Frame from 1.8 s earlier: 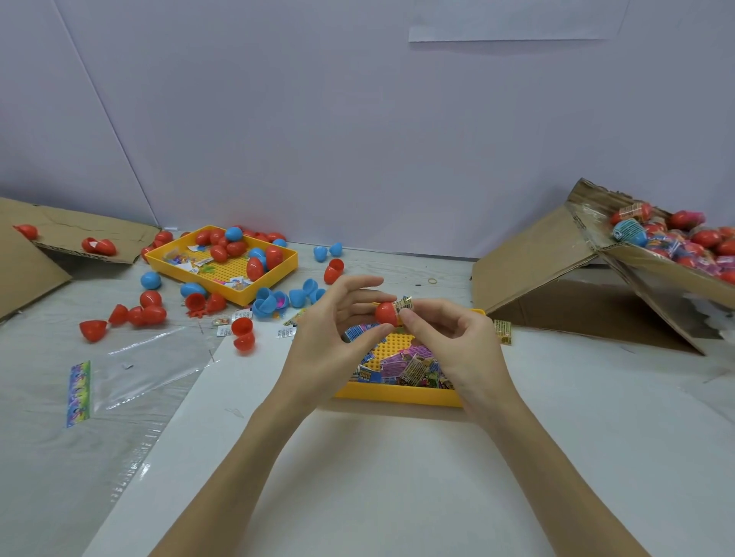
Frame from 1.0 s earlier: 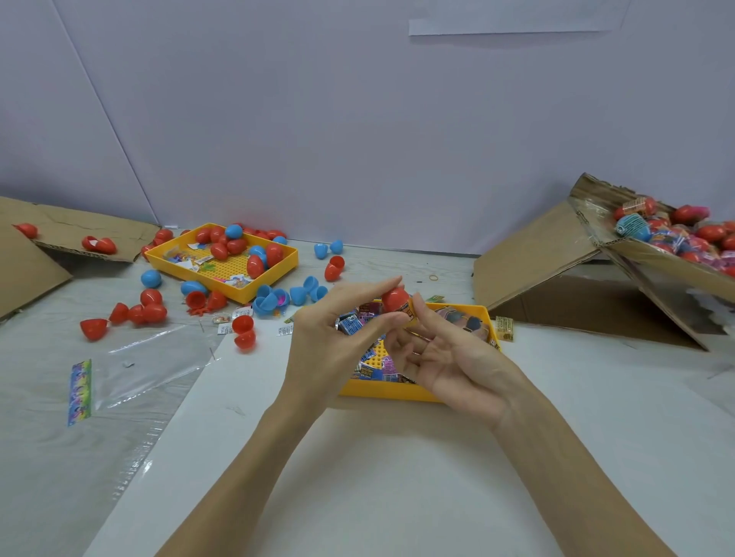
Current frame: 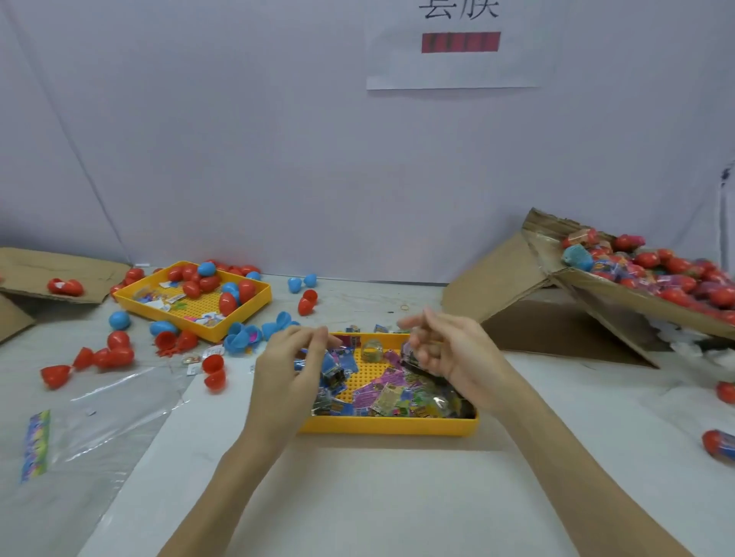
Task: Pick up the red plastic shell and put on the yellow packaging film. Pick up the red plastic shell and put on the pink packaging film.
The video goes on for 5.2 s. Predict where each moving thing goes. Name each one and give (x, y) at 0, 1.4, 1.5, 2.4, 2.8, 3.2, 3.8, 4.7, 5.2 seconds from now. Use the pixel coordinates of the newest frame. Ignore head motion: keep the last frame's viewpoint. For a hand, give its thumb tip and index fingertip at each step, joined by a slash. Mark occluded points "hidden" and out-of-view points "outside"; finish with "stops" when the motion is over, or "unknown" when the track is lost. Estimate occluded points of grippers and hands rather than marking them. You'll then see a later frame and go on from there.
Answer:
red plastic egg shell: hidden (368, 375) (365, 374) (330, 359) (342, 346) (365, 353) (364, 347) (367, 340) (372, 343)
yellow packaging film: hidden hidden hidden (372, 362) (382, 353) (389, 350) (390, 349) (382, 337) (385, 342)
left hand: (323, 331)/(338, 341) (379, 376)/(390, 347) (367, 361)/(385, 341) (369, 345)/(364, 352) (357, 345)/(358, 306) (377, 361)/(370, 339) (376, 355)/(362, 332) (368, 346)/(364, 326) (370, 351)/(372, 323)
right hand: (427, 311)/(401, 327) (378, 382)/(383, 380) (386, 365)/(387, 371) (375, 354)/(369, 350) (394, 335)/(385, 349) (396, 332)/(384, 345) (397, 333)/(387, 343) stops

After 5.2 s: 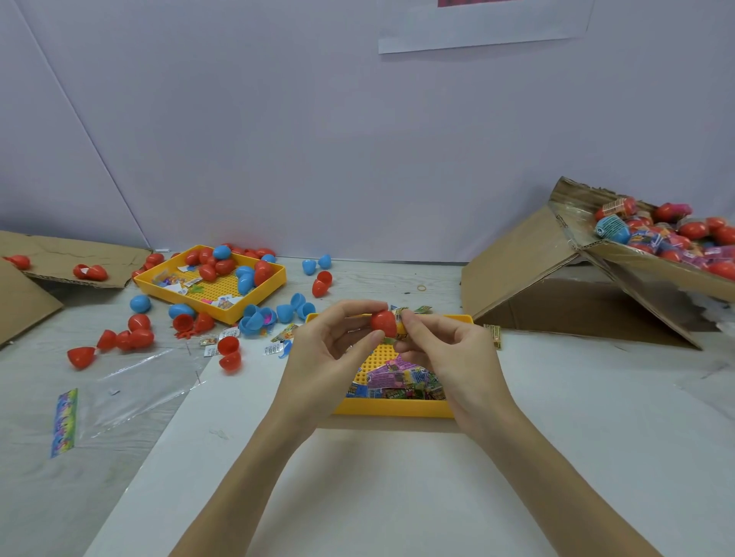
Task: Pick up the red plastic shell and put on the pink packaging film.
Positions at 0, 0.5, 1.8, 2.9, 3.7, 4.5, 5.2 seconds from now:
red plastic egg shell: (385, 324) (384, 323) (382, 319) (456, 248) hidden hidden hidden
yellow packaging film: (399, 323) (397, 321) (390, 334) (458, 252) hidden hidden hidden
red plastic egg shell: hidden hidden hidden hidden hidden (315, 295) (331, 334)
left hand: (383, 332)/(384, 303) (380, 331)/(383, 302) (382, 326)/(385, 292) (367, 311)/(356, 279) (223, 266)/(215, 264) (326, 302)/(323, 282) (348, 332)/(355, 323)
right hand: (407, 312)/(397, 319) (401, 314)/(394, 322) (391, 309)/(357, 328) (466, 239)/(430, 255) (413, 313)/(393, 315) (413, 320)/(395, 326) (378, 380)/(388, 375)

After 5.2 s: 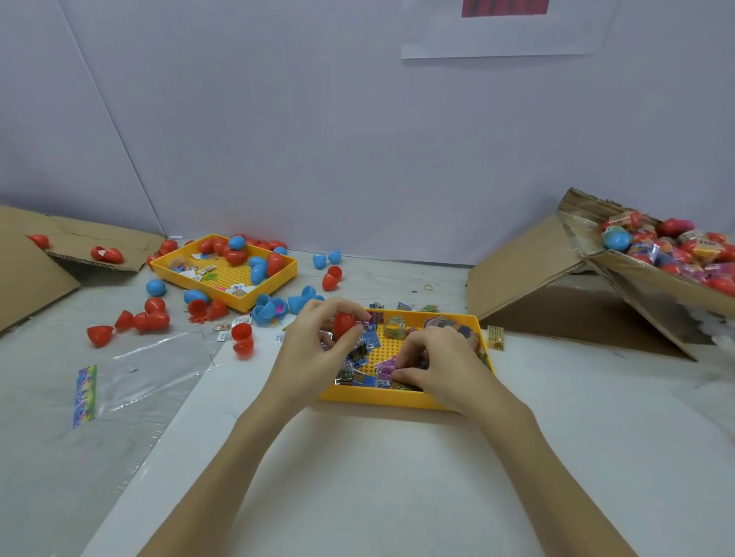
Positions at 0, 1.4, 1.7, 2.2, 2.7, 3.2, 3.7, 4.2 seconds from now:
red plastic egg shell: (345, 325) (367, 322) (374, 325) (379, 329) (375, 320) (376, 320) (380, 314) (387, 319)
pink packaging film: (388, 369) (402, 330) (397, 327) (395, 328) (393, 316) (389, 318) (384, 327) (388, 328)
left hand: (361, 324)/(368, 316) (376, 329)/(376, 305) (363, 310)/(370, 314) (373, 317)/(377, 315) (372, 316)/(379, 293) (374, 317)/(379, 292) (381, 314)/(389, 290) (381, 312)/(393, 293)
right hand: (386, 372)/(396, 367) (409, 319)/(402, 331) (409, 316)/(400, 325) (402, 321)/(395, 323) (393, 325)/(394, 310) (388, 327)/(391, 308) (389, 317)/(370, 322) (391, 310)/(371, 320)

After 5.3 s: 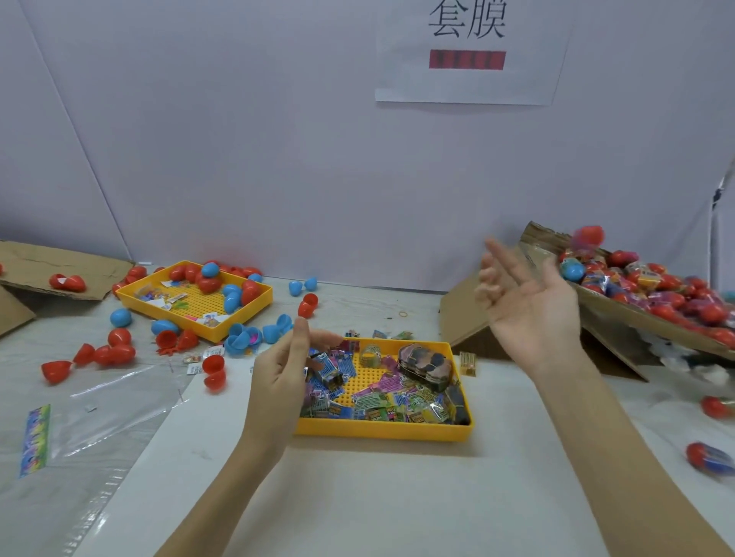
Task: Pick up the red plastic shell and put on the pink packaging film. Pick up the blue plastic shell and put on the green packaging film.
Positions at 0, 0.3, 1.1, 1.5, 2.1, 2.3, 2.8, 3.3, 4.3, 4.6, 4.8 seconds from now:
blue plastic egg shell: (232, 303) (232, 303) (224, 283) (324, 323) (335, 363) (329, 360) (337, 352) (327, 343) (322, 342) (335, 358) (331, 357)
green packaging film: hidden hidden hidden (365, 402) (374, 356) (376, 359) (383, 367) (377, 366) (384, 357) (377, 366) (372, 362)
left hand: (299, 322)/(337, 339) (308, 330)/(325, 338) (231, 283)/(225, 274) (343, 321)/(339, 308) (376, 356)/(368, 345) (368, 354)/(367, 352) (364, 363)/(372, 358) (353, 355)/(363, 348) (377, 351)/(362, 344) (368, 348)/(368, 351) (362, 344)/(363, 345)
right hand: (537, 253)/(483, 243) (409, 324)/(380, 347) (388, 351)/(376, 359) (357, 395)/(371, 387) (378, 357)/(380, 356) (384, 342)/(377, 339) (380, 349)/(365, 351) (386, 353)/(367, 348) (387, 342)/(375, 353) (383, 342)/(372, 358) (389, 330)/(369, 352)

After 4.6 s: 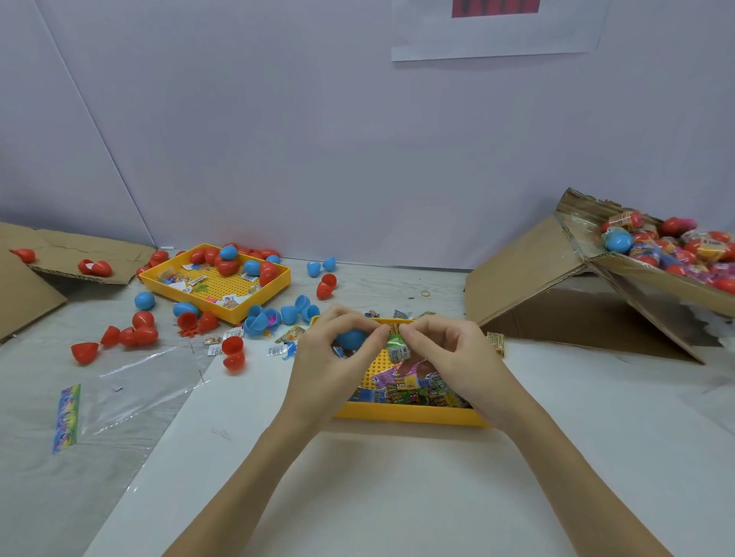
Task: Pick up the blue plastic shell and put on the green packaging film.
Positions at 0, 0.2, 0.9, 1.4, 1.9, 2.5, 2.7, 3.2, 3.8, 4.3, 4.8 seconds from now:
blue plastic egg shell: (351, 339) (347, 338) (359, 340) (360, 340) (373, 336) (387, 338) (384, 339) (381, 336) (384, 328) stops
green packaging film: (397, 347) (391, 343) (394, 334) (387, 361) (406, 337) (409, 334) (408, 337) (399, 335) (398, 320) (400, 323) (395, 332)
left hand: (388, 329)/(388, 331) (381, 324)/(382, 325) (402, 343)/(389, 336) (383, 369)/(384, 360) (396, 347)/(390, 317) (392, 344)/(394, 317) (390, 345)/(394, 316) (389, 343)/(389, 310) (390, 335)/(384, 314) (391, 331)/(385, 295) (387, 326)/(396, 300)
right hand: (403, 322)/(392, 338) (410, 309)/(389, 332) (402, 338)/(401, 330) (389, 364)/(381, 349) (412, 322)/(405, 333) (417, 318)/(407, 331) (415, 321)/(405, 337) (408, 326)/(397, 336) (406, 321)/(406, 311) (405, 324)/(390, 316) (393, 317)/(372, 325)

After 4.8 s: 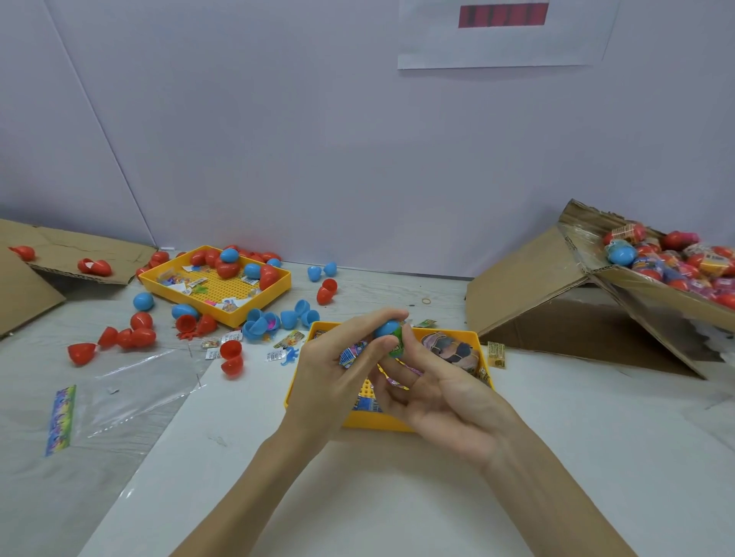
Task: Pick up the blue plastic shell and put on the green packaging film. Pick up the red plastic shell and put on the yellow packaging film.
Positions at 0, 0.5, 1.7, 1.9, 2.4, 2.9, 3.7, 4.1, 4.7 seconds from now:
blue plastic egg shell: (388, 333) (497, 270) hidden hidden hidden hidden hidden hidden hidden
green packaging film: (396, 341) (497, 273) hidden hidden hidden hidden hidden hidden hidden
red plastic egg shell: hidden hidden (301, 291) (359, 326) (369, 359) (366, 340) (383, 350) (386, 348) (390, 353)
yellow packaging film: hidden hidden hidden hidden (401, 361) (406, 363) (419, 344) (411, 355) (414, 355)
pink packaging film: hidden hidden hidden hidden hidden (400, 345) (399, 399) stops
left hand: (387, 335)/(397, 309) (360, 313)/(369, 292) (321, 279)/(320, 277) (371, 333)/(374, 314) (395, 361)/(391, 345) (392, 359)/(385, 354) (377, 339)/(396, 332) (379, 335)/(392, 331) (386, 341)/(395, 334)
right hand: (395, 327)/(373, 334) (506, 268)/(469, 266) (399, 393)/(397, 374) (397, 383)/(398, 385) (404, 349)/(401, 354) (411, 356)/(410, 344) (410, 356)/(417, 334) (409, 352)/(407, 357) (419, 339)/(404, 354)

